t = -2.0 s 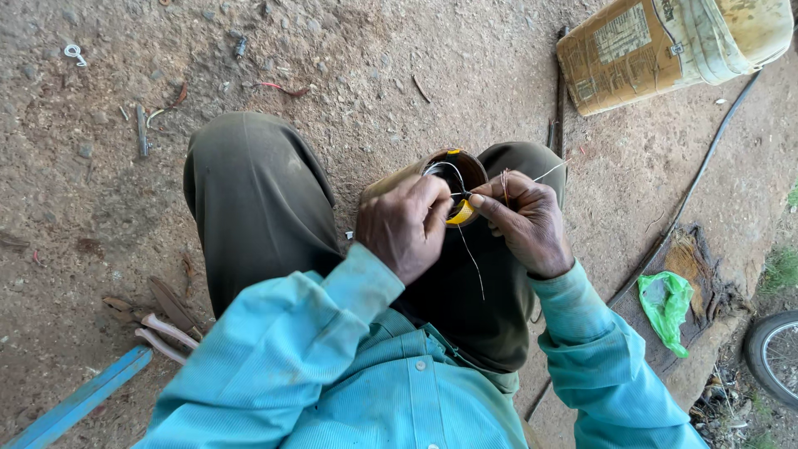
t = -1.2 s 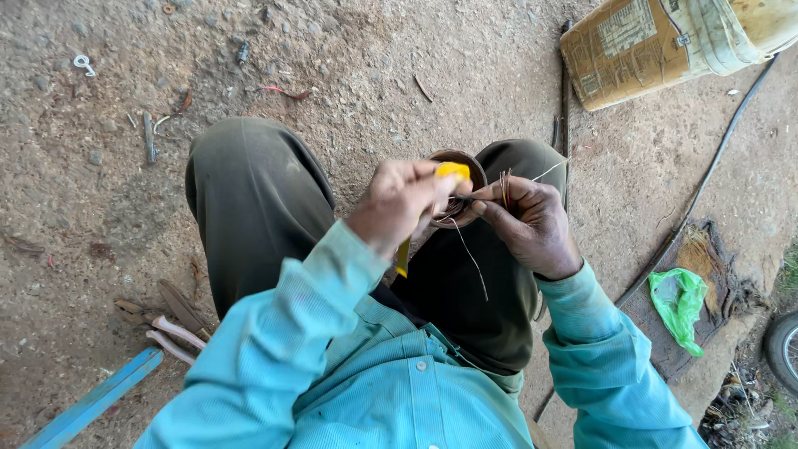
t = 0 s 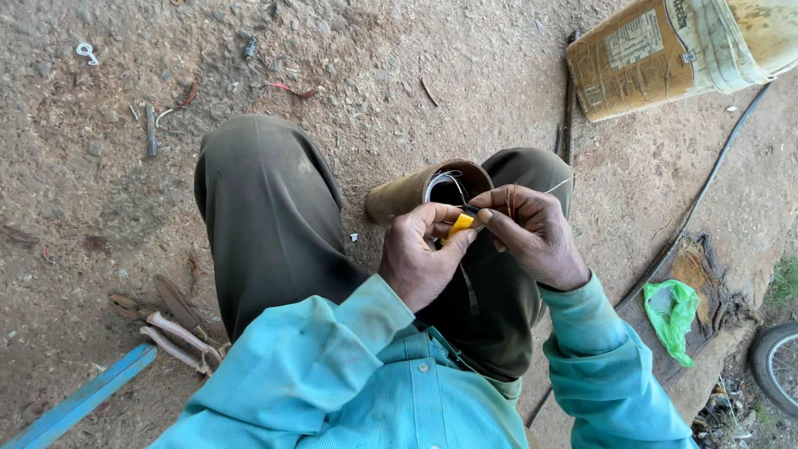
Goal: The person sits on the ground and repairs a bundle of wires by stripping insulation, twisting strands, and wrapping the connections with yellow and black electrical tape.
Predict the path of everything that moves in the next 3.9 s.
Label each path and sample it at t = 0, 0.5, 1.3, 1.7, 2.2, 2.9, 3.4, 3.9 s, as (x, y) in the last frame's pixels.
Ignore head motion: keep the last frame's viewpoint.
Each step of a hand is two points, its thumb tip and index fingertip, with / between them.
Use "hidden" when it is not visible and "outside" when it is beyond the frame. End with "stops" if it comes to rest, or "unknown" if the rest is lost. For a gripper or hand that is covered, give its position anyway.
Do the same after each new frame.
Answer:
yellow and black tape strip: (461, 224) (471, 178) (460, 227) (453, 199) (421, 223) (459, 221) (449, 228) (446, 184)
left hand: (473, 233)/(466, 220) (473, 182)/(476, 198) (470, 238)/(455, 225) (455, 206)/(468, 215) (469, 192)/(471, 206) (438, 213)/(448, 194) (460, 236)/(455, 221) (444, 187)/(468, 193)
right hand: (485, 212)/(474, 204) (479, 218)/(479, 209) (480, 216)/(468, 208) (477, 218)/(474, 212) (471, 220)/(472, 207) (469, 213)/(468, 208) (477, 213)/(468, 207) (477, 212)/(472, 211)

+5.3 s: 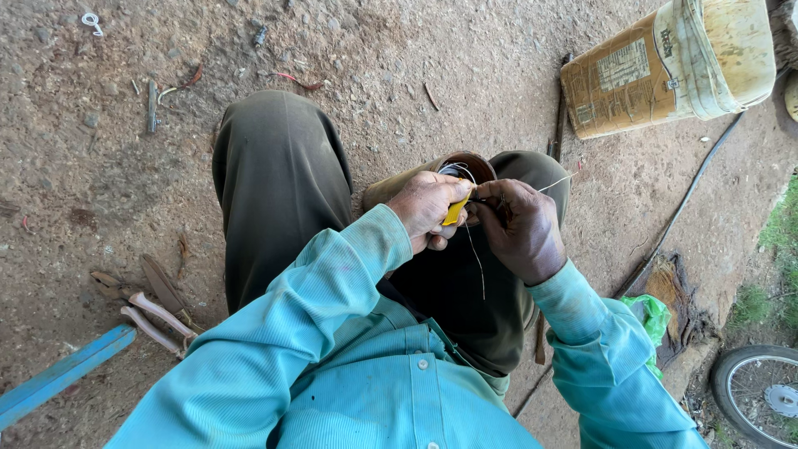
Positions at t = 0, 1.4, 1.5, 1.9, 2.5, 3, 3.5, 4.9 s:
yellow and black tape strip: (456, 210) (456, 197) (464, 217) (460, 229) (471, 231) (480, 214) (484, 192) (458, 200)
bundle of thin white wires: (474, 198) (467, 209) (467, 209) (463, 210) (463, 214) (464, 211) (464, 215) (463, 197)
left hand: (466, 182)/(470, 199) (477, 227)/(457, 217) (476, 227)/(457, 216) (467, 235)/(465, 228) (473, 239)/(469, 229) (483, 222)/(473, 221) (484, 186)/(475, 189) (461, 159)/(460, 150)
right hand: (473, 206)/(478, 191) (478, 211)/(468, 207) (480, 216)/(468, 208) (479, 213)/(466, 205) (476, 214)/(470, 202) (471, 216)/(463, 215) (470, 215)/(464, 209) (470, 205)/(469, 198)

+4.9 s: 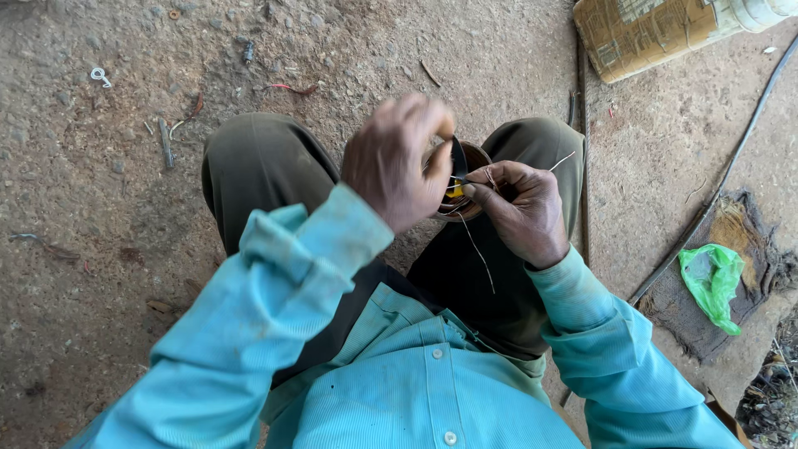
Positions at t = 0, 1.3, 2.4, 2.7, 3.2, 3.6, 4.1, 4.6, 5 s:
yellow and black tape strip: (456, 185) (453, 182) (512, 185) (492, 149) (496, 142) (490, 149) (479, 164) (476, 168) (472, 174)
left hand: (445, 145)/(442, 135) (446, 177)/(440, 173) (482, 156)/(478, 174) (452, 93)/(468, 76) (457, 180)/(456, 172) (455, 181)/(457, 181) (465, 183)/(453, 182) (472, 190)/(455, 181) (456, 178)/(461, 173)
right hand: (470, 188)/(468, 181) (471, 185)/(469, 177) (465, 188)/(466, 175) (473, 178)/(470, 183) (487, 168)/(480, 175) (492, 171)/(483, 179) (482, 194)/(496, 166) (478, 189)/(475, 171) (477, 186)/(472, 175)

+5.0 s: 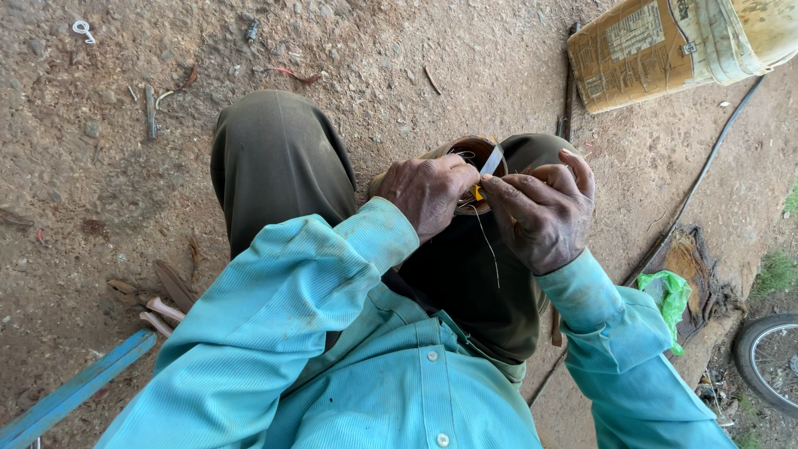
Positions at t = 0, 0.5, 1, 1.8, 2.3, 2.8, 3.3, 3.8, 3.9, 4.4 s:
yellow and black tape strip: (483, 181) (479, 184) (473, 194) (461, 200) (461, 203) (469, 159) (479, 161) (479, 160) (477, 167) (470, 174)
left hand: (465, 183)/(470, 179) (473, 197)/(462, 195) (479, 198)/(466, 187) (473, 202)/(469, 199) (465, 217)/(469, 221) (472, 171)/(476, 179) (477, 170)/(474, 164) (480, 172)/(474, 180) (473, 172)/(468, 166) (464, 152)/(458, 150)

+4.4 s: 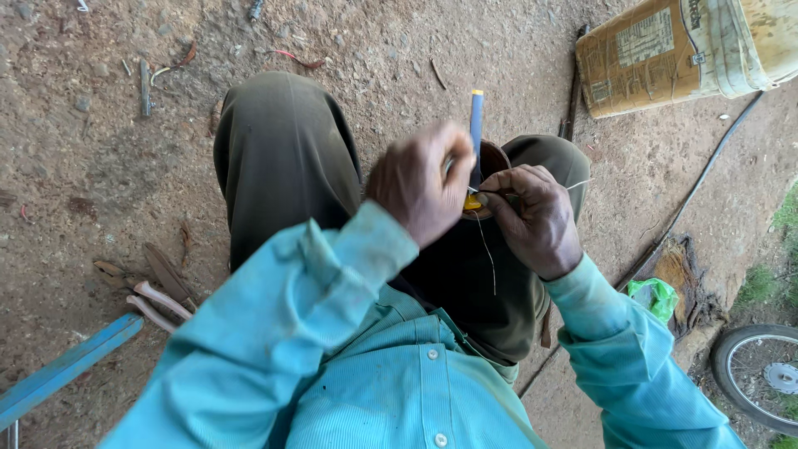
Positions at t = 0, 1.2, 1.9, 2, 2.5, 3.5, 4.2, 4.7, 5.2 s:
yellow and black tape strip: (475, 175) (467, 201) (469, 203) (469, 199) (483, 163) (448, 227) (462, 196) (474, 196) (473, 207)
left hand: (472, 153)/(466, 150) (470, 205)/(470, 212) (487, 164)/(478, 187) (489, 161)/(478, 182) (471, 190)/(463, 182) (467, 201)/(470, 206) (489, 160)/(485, 177) (462, 183)/(457, 181) (467, 205)/(463, 190)
right hand: (485, 198)/(488, 187) (502, 191)/(492, 178) (492, 203)/(490, 180) (493, 197)/(487, 180) (486, 194)/(486, 188) (500, 195)/(490, 187) (488, 201)/(484, 185) (483, 192)/(482, 186) (486, 196)/(472, 191)

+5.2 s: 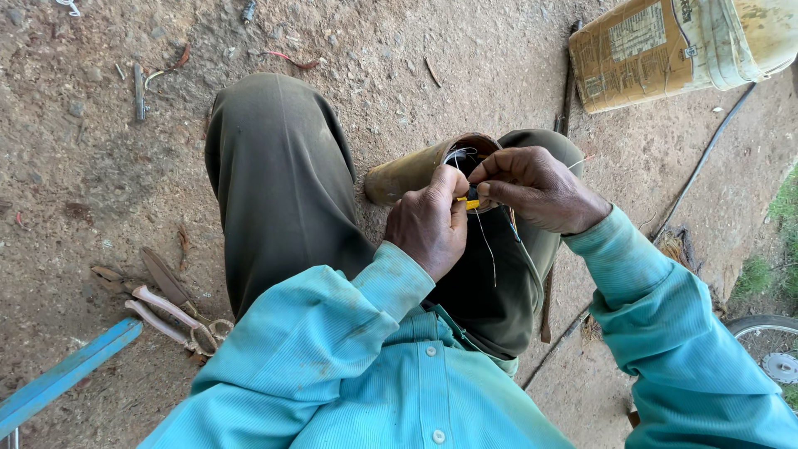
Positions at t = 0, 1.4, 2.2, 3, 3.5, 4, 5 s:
yellow and black tape strip: (470, 201) (498, 204) (441, 206) (448, 182) (444, 199) (450, 170) (360, 100)
left hand: (464, 199)/(459, 183) (473, 235)/(477, 238) (450, 213)/(450, 179) (476, 200)/(477, 214) (470, 204)/(467, 205) (471, 194)/(470, 207) (332, 61)/(349, 92)

